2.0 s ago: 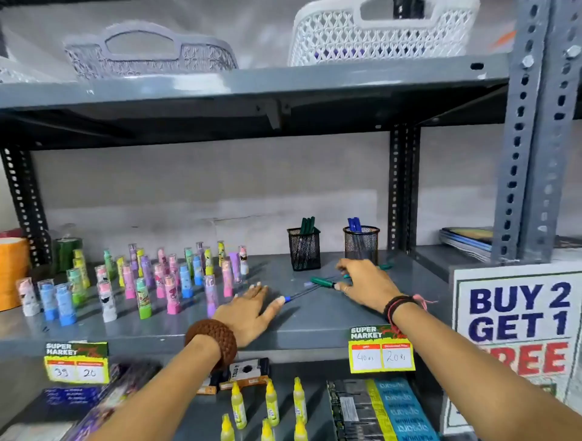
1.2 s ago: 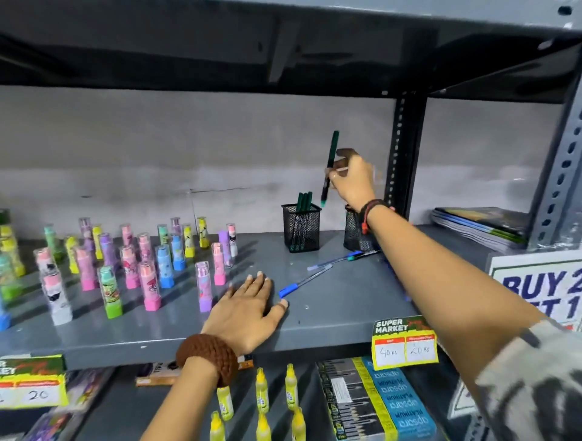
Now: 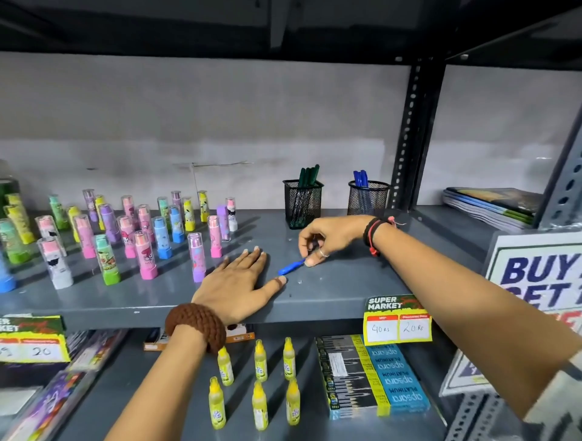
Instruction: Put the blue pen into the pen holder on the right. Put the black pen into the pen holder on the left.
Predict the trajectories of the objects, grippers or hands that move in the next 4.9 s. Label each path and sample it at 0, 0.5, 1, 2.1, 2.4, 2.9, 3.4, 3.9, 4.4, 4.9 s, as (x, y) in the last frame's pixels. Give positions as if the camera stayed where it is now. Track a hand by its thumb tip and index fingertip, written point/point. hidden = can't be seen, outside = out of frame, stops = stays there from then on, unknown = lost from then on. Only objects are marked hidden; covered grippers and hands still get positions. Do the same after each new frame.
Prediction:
blue pen: (305, 261) (361, 150) (368, 180) hidden hidden hidden hidden hidden hidden hidden
black pen with green cap: (370, 232) (370, 232) (370, 232) (378, 232) (375, 236) (365, 209) (323, 155) (312, 184) hidden hidden
blue pen: (331, 237) (331, 237) (331, 237) (331, 237) (331, 237) (331, 237) (331, 237) (331, 237) (331, 237) (319, 235)
right hand: (305, 263)/(305, 258) (356, 151)/(357, 143) (365, 178)/(371, 144) (404, 227)/(385, 225) (410, 236)/(395, 235) (388, 197)/(384, 191) (339, 120)/(332, 115) (319, 159)/(315, 146) (345, 213)/(335, 212) (351, 223)/(346, 226)

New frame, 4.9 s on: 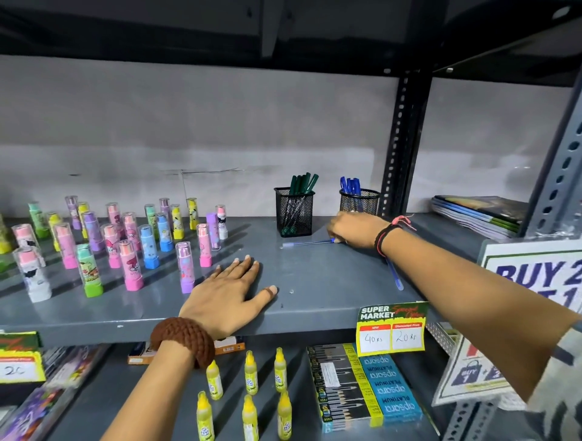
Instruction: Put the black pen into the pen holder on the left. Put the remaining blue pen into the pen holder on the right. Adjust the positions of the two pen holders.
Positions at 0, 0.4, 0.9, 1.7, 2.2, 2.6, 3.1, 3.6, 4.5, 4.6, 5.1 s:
blue pen: (311, 243) (313, 198) (368, 164) hidden hidden hidden hidden hidden hidden hidden hidden
blue pen: (393, 270) (393, 270) (393, 270) (393, 270) (392, 269) (387, 232) (367, 167) hidden hidden hidden hidden
square black mesh pen holder: (294, 212) (294, 212) (294, 212) (294, 212) (294, 212) (294, 212) (294, 212) (294, 212) (295, 211) (295, 212) (303, 229)
round black mesh pen holder: (358, 209) (358, 209) (358, 209) (358, 209) (358, 209) (358, 209) (358, 209) (358, 209) (358, 212) (359, 211) (376, 227)
left hand: (275, 287)/(261, 254) (274, 286)/(261, 254) (275, 287)/(261, 253) (277, 287)/(262, 253) (276, 287)/(263, 254) (277, 291)/(263, 254) (276, 287)/(262, 249) (279, 288)/(264, 254) (305, 220)/(290, 208) (302, 219)/(288, 206) (310, 239)/(298, 222)
right hand: (342, 231)/(338, 234) (342, 196)/(341, 197) (374, 132)/(379, 145) (371, 180)/(378, 179) (372, 251)/(398, 251) (375, 209)/(391, 216) (367, 147)/(374, 147) (357, 165)/(364, 171) (341, 221)/(361, 210) (339, 221)/(358, 211) (350, 237)/(367, 220)

